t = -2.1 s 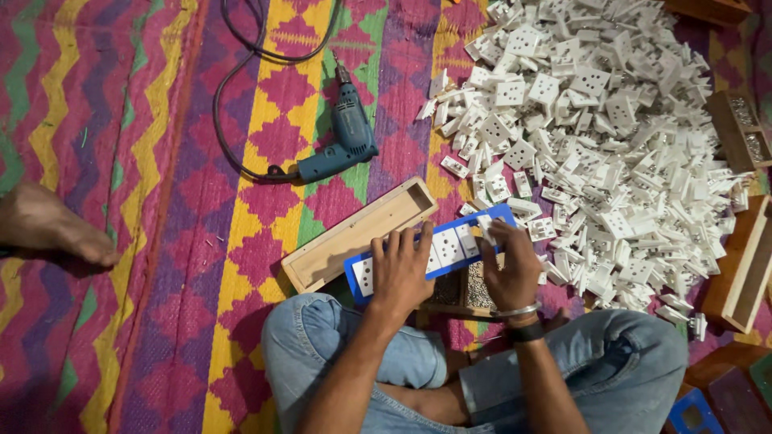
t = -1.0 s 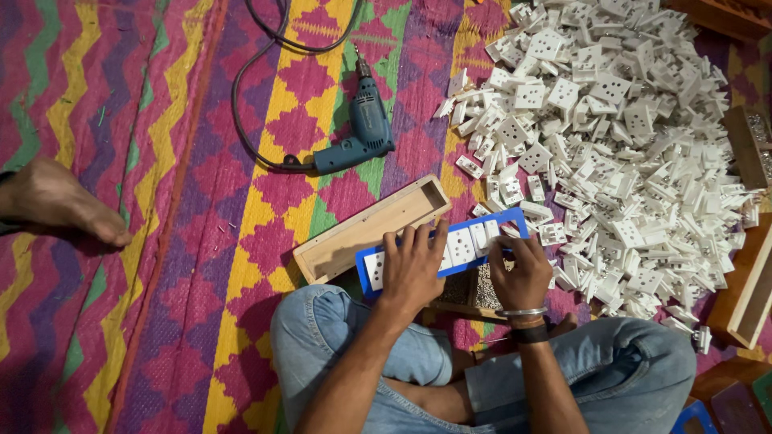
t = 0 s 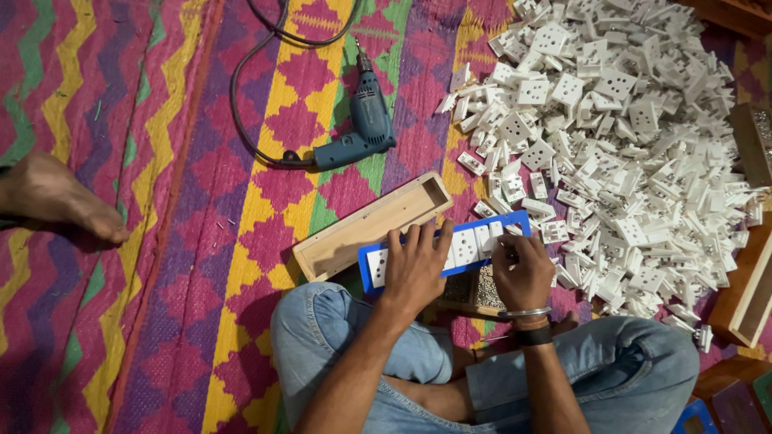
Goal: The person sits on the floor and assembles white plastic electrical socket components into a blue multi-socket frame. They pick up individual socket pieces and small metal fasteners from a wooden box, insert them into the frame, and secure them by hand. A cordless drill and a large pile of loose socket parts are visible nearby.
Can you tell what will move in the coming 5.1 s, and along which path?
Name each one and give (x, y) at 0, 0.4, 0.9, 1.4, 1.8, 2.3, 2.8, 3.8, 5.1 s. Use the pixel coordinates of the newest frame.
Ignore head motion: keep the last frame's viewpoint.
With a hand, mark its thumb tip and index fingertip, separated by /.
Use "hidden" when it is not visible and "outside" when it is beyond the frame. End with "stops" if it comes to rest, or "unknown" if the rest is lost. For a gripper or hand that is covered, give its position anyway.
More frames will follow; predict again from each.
blue multi-socket frame: (445, 251) (442, 251) (435, 234) (434, 240) (437, 241) (442, 249) (438, 248) (438, 251) (441, 254)
small white switch piece: (496, 233) (494, 236) (482, 216) (483, 223) (486, 225) (492, 232) stops
left hand: (439, 275)/(446, 220) (437, 271)/(446, 219) (432, 256)/(429, 204) (431, 261)/(429, 207) (432, 264)/(433, 210) (441, 273)/(438, 217) (447, 267)/(453, 217) (442, 270)/(447, 220) (443, 273)/(448, 222)
right hand: (500, 244)/(503, 240) (499, 247)/(501, 242) (449, 287)/(458, 271) (448, 287)/(450, 281) (508, 250)/(505, 243) (499, 246)/(503, 246) (497, 246)/(500, 251) (496, 241)/(491, 241) (492, 242)/(489, 248)

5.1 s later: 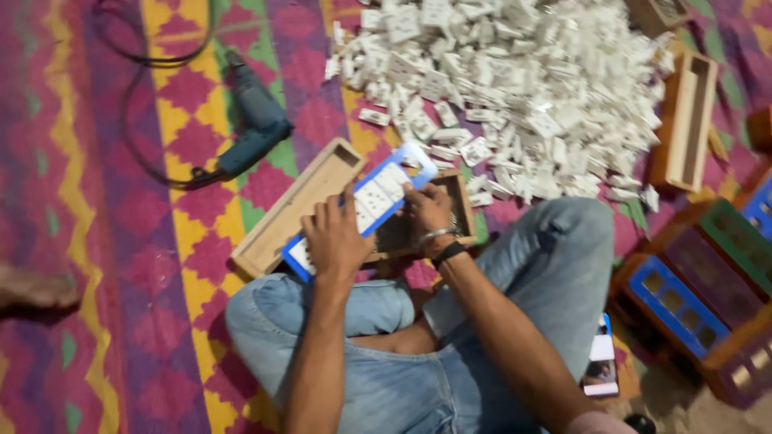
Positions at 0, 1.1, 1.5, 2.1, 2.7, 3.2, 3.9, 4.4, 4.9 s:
blue multi-socket frame: (361, 212) (347, 201) (350, 208) (350, 211) (358, 209) (355, 216) (353, 217) stops
small white switch piece: (397, 177) (379, 166) (382, 175) (383, 179) (390, 176) (386, 182) (383, 181) stops
left hand: (366, 229)/(347, 181) (355, 215)/(331, 177) (354, 227)/(333, 183) (360, 232)/(335, 185) (363, 229)/(335, 181) (369, 225)/(339, 185) (371, 224)/(338, 192) (365, 222)/(340, 188) (364, 222)/(332, 184)
right hand: (407, 185)/(407, 192) (381, 232)/(382, 227) (396, 202)/(394, 202) (394, 192)/(403, 196) (396, 193)/(402, 196) (391, 196)/(391, 198) stops

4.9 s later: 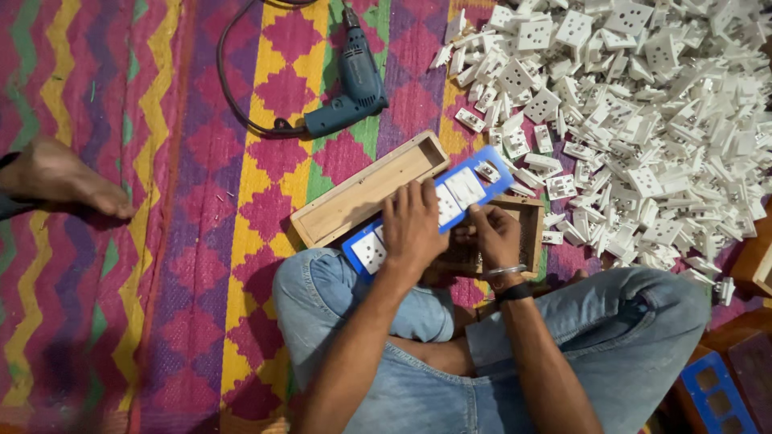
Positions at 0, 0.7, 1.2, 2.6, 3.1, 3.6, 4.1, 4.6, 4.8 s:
blue multi-socket frame: (428, 211) (419, 210) (437, 226) (429, 211) (429, 214) (434, 224) stops
small white switch piece: (472, 184) (459, 179) (488, 207) (473, 185) (475, 189) (481, 205) (480, 209) (483, 212) (488, 209)
left hand: (443, 226)/(425, 179) (435, 221)/(416, 173) (449, 241)/(448, 189) (440, 221)/(430, 174) (434, 229)/(432, 176) (443, 243)/(444, 185) (435, 239)/(448, 190) (435, 241)/(451, 192) (448, 249)/(448, 190)
right hand: (479, 207)/(472, 215) (459, 239)/(456, 233) (504, 199)/(499, 192) (452, 249)/(446, 230) (475, 228)/(469, 221) (494, 197)/(487, 193) (480, 201)/(484, 197) (478, 200)/(484, 202) (497, 194)/(506, 198)

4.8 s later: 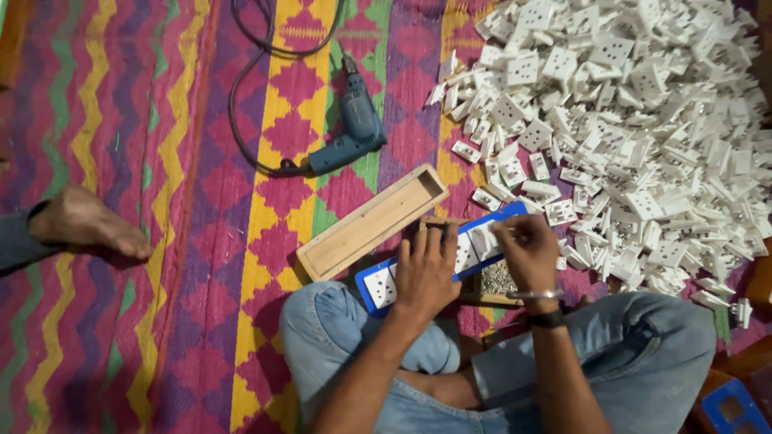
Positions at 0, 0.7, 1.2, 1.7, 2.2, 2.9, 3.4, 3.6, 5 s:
blue multi-socket frame: (443, 257) (438, 291) (451, 314) (452, 340) (443, 334) (470, 355) (451, 372) (430, 367) (442, 357)
small white switch piece: (491, 239) (480, 256) (486, 278) (481, 295) (478, 286) (498, 302) (468, 301) (456, 301) (462, 291)
left hand: (453, 279)/(450, 222) (454, 254)/(440, 266) (456, 281)/(433, 291) (461, 298)/(448, 301) (455, 290)/(446, 291) (495, 381)/(529, 318) (467, 353)/(469, 297) (432, 352)/(457, 313) (436, 341)/(458, 318)
right hand: (499, 224)/(508, 227) (517, 240)/(509, 247) (529, 264)/(519, 267) (518, 272)/(512, 266) (513, 265)/(508, 267) (530, 256)/(511, 268) (512, 267)/(513, 262) (499, 267)/(498, 267) (470, 286)/(467, 282)

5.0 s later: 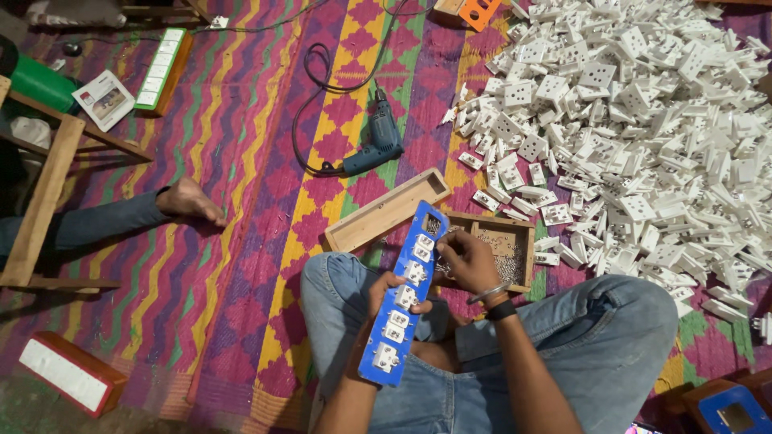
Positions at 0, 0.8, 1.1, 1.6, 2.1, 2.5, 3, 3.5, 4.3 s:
blue multi-socket frame: (405, 293) (408, 294) (408, 295) (406, 294) (405, 294) (408, 294) (406, 295) (400, 297) (355, 324)
small white switch piece: (425, 242) (427, 243) (427, 245) (426, 243) (426, 243) (427, 243) (426, 244) (430, 247) (393, 272)
left hand: (400, 278)/(422, 266) (406, 277)/(430, 264) (410, 276)/(431, 268) (407, 278)/(431, 264) (404, 276)/(429, 259) (407, 277)/(431, 265) (407, 279)/(428, 268) (395, 277)/(429, 265) (356, 305)/(390, 289)
right hand: (439, 247)/(440, 247) (439, 251)/(443, 247) (443, 254)/(438, 248) (441, 251)/(439, 245) (449, 235)/(453, 246) (440, 251)/(441, 244) (440, 253)/(441, 242) (445, 259)/(446, 253) (405, 290)/(408, 284)

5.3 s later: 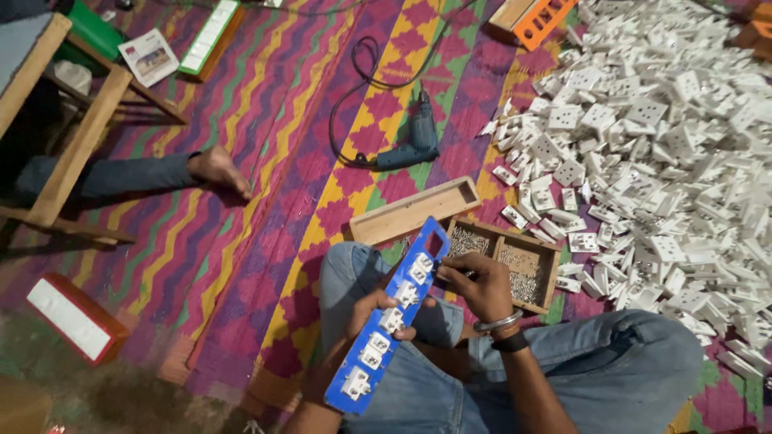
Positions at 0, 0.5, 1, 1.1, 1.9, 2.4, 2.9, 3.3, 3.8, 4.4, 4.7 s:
blue multi-socket frame: (390, 316) (392, 314) (393, 316) (392, 316) (393, 313) (398, 299) (406, 296) (406, 293) (412, 293) (422, 300) (424, 299)
small white switch piece: (423, 263) (425, 262) (426, 264) (427, 265) (427, 260) (423, 239) (434, 237) (433, 236) (440, 236) (451, 248) (450, 248)
left hand: (390, 299)/(419, 277) (393, 301)/(424, 277) (397, 306)/(423, 276) (395, 304)/(424, 278) (392, 298)/(424, 280) (384, 281)/(428, 266) (400, 272)/(434, 253) (399, 274)/(439, 265) (408, 273)/(444, 260) (421, 283)/(452, 277) (422, 285)/(453, 281)
right hand: (444, 271)/(446, 261) (437, 276)/(439, 265) (438, 276)/(441, 267) (438, 276)/(442, 270) (439, 275)/(450, 277) (479, 269)/(473, 232) (483, 260)/(455, 243) (519, 267)/(521, 269) (511, 271)/(513, 274) (479, 264)/(477, 265) (467, 265)/(460, 267)

